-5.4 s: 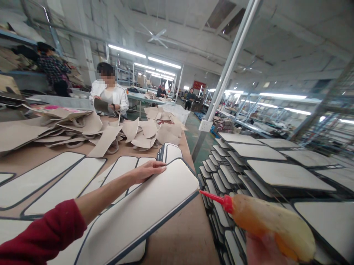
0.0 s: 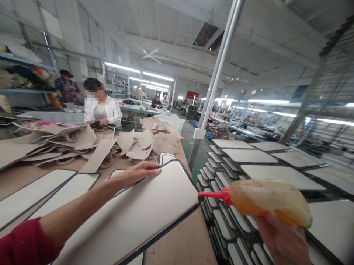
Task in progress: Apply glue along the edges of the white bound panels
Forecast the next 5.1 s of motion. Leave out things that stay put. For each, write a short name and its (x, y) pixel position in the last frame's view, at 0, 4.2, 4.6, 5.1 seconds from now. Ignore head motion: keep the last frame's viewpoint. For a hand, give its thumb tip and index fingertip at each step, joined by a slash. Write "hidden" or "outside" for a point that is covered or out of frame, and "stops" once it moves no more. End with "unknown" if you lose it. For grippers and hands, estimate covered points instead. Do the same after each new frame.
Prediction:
white panel with dark binding: (136, 215) (162, 195) (137, 216) (138, 224)
glue squeeze bottle with red nozzle: (264, 200) hidden (244, 195) (243, 203)
left hand: (164, 172)/(167, 175) (182, 183)/(188, 174) (160, 206)/(176, 201) (156, 229)/(178, 214)

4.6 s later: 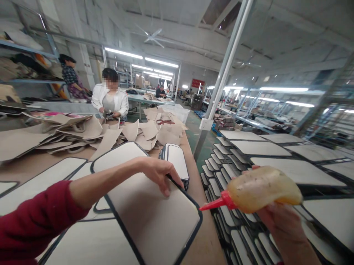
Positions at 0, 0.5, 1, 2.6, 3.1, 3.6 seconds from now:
white panel with dark binding: (145, 206) (146, 215) (144, 219) (144, 221) (147, 220) (145, 222)
glue squeeze bottle with red nozzle: (259, 190) (258, 199) (266, 203) (263, 205) stops
left hand: (168, 197)/(184, 192) (165, 221)/(186, 206) (165, 220)/(185, 203) (164, 207)/(180, 192) (165, 202)/(180, 189) (167, 196)/(180, 189)
right hand: (266, 194)/(259, 170) (267, 208)/(254, 173) (270, 210)/(266, 178) (261, 209)/(256, 185) unknown

